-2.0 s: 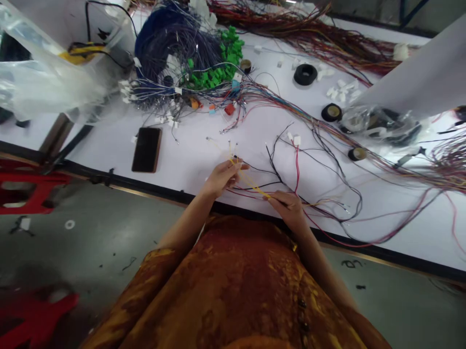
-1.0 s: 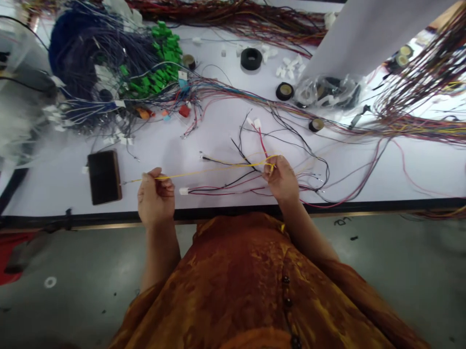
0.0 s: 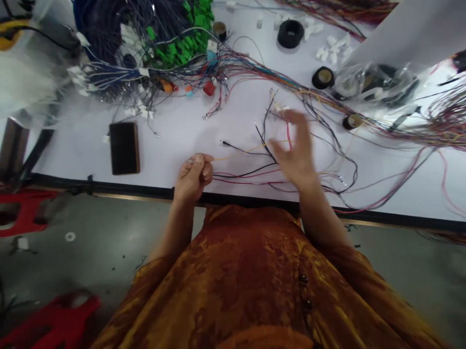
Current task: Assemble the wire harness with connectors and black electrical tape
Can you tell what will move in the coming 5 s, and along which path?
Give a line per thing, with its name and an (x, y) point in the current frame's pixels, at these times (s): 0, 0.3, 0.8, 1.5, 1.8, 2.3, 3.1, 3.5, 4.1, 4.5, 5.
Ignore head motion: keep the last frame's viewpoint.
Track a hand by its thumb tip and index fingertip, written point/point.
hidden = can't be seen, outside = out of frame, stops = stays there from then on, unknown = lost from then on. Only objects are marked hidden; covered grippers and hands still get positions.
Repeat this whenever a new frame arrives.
black electrical tape roll: (323, 78) (323, 78) (323, 78) (323, 78) (323, 78) (323, 78) (318, 79) (283, 84) (222, 165) (214, 178) (211, 163)
yellow wire: (251, 158) (266, 160) (265, 158) (264, 160) (264, 160) (272, 159) (240, 169) (243, 165) hidden hidden hidden
left hand: (205, 153)/(211, 160) (205, 176)/(195, 162) (202, 169)/(203, 166) (203, 172)/(203, 168) (206, 173)/(205, 170) (210, 165)/(210, 163) (206, 160)/(196, 158) (207, 161)/(199, 163) (210, 169)/(203, 167) (211, 167)/(202, 168) (219, 179)/(217, 177)
right hand: (272, 143)/(278, 128) (214, 163)/(209, 161) (218, 169)/(223, 175) (221, 170)/(223, 177) (219, 171)/(220, 178) (221, 169)/(218, 162) (332, 67)/(339, 66) (291, 78)/(290, 68) (213, 154)/(216, 159) (217, 175)/(219, 169) (206, 159)/(209, 157)

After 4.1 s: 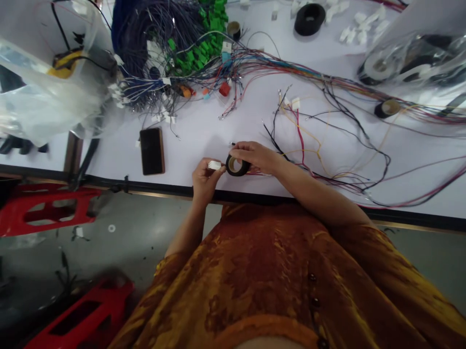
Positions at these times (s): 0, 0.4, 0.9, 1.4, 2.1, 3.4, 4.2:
black electrical tape roll: (237, 163) (231, 176) (228, 161) (235, 154) (252, 149) (266, 153) (274, 151)
red and black wire harness with white connectors: (289, 165) (295, 164) (292, 157) (297, 160) (300, 160) (309, 163) (311, 164)
left hand: (227, 168)/(220, 165) (227, 165)/(219, 166) (235, 177)/(233, 175) (232, 159)/(218, 160) (231, 159)/(222, 160) (258, 164)/(259, 166) (271, 168)/(273, 168)
right hand: (229, 153)/(232, 157) (234, 173)/(235, 167) (222, 157)/(225, 156) (238, 156)/(239, 149) (247, 144)/(249, 142) (268, 147)/(271, 140) (277, 145)/(278, 137)

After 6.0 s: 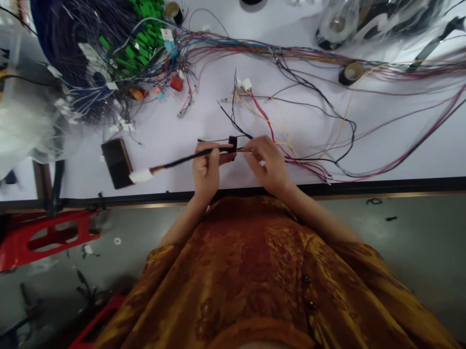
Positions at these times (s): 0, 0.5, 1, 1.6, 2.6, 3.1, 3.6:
black electrical tape roll: (232, 147) (237, 161) (234, 139) (240, 147) (261, 141) (242, 148) hidden
red and black wire harness with white connectors: (256, 147) (253, 143) (251, 144) (250, 145) (249, 144) (253, 149) (249, 155)
left hand: (220, 149)/(222, 148) (210, 144)/(212, 147) (233, 160)/(234, 159) (237, 156)/(237, 153) (238, 143)/(234, 145) (247, 154)/(246, 152) (249, 166)/(249, 165)
right hand: (241, 160)/(238, 155) (243, 170)/(235, 153) (230, 133)/(231, 123) (238, 138)/(238, 137) (260, 136)/(256, 125) (251, 151)/(242, 149) unknown

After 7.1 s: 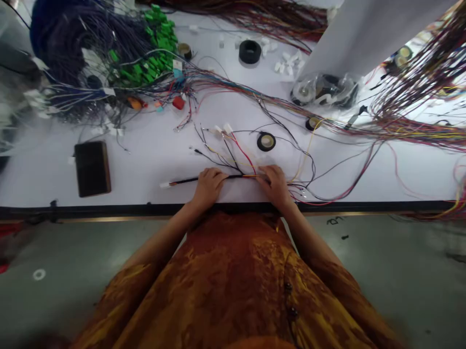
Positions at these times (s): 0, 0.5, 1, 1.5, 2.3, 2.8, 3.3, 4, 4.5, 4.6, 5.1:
left hand: (223, 180)/(228, 176) (233, 180)/(242, 179) (232, 180)/(241, 180) (230, 168)/(229, 156) (210, 160)/(209, 162) (237, 158)/(236, 158) (254, 152)/(260, 140) (244, 144)/(240, 134) (210, 151)/(207, 150) (207, 157)/(200, 149) (193, 155)/(202, 158)
right hand: (259, 176)/(258, 167) (286, 148)/(290, 147) (240, 171)/(237, 171) (244, 172)/(245, 171) (248, 165)/(246, 163) (254, 163)/(257, 164) (255, 164)/(256, 167) (267, 157)/(260, 165) (262, 155)/(264, 159) (261, 157)/(265, 157) (225, 155)/(222, 157)

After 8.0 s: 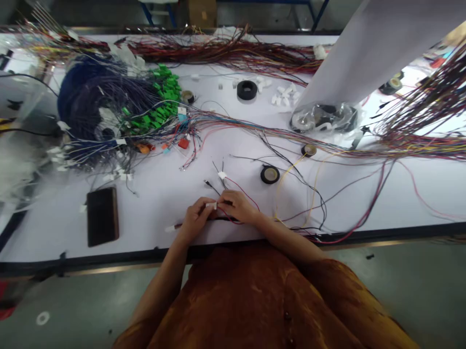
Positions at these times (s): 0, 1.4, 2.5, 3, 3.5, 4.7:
red and black wire harness with white connectors: (237, 218) (251, 220) stops
blue and white wire bundle with white connectors: (95, 148) (95, 148) (100, 135) (101, 135) hidden (87, 129)
blue wire coil with green connectors: (118, 99) (118, 99) (110, 84) (108, 82) hidden (99, 70)
left hand: (213, 204)/(214, 203) (169, 161)/(174, 154) (164, 111)/(164, 109) (162, 106)/(160, 102) unknown
right hand: (216, 204)/(220, 209) (265, 158)/(262, 150) (291, 135)/(287, 136) (281, 136)/(281, 138) stops

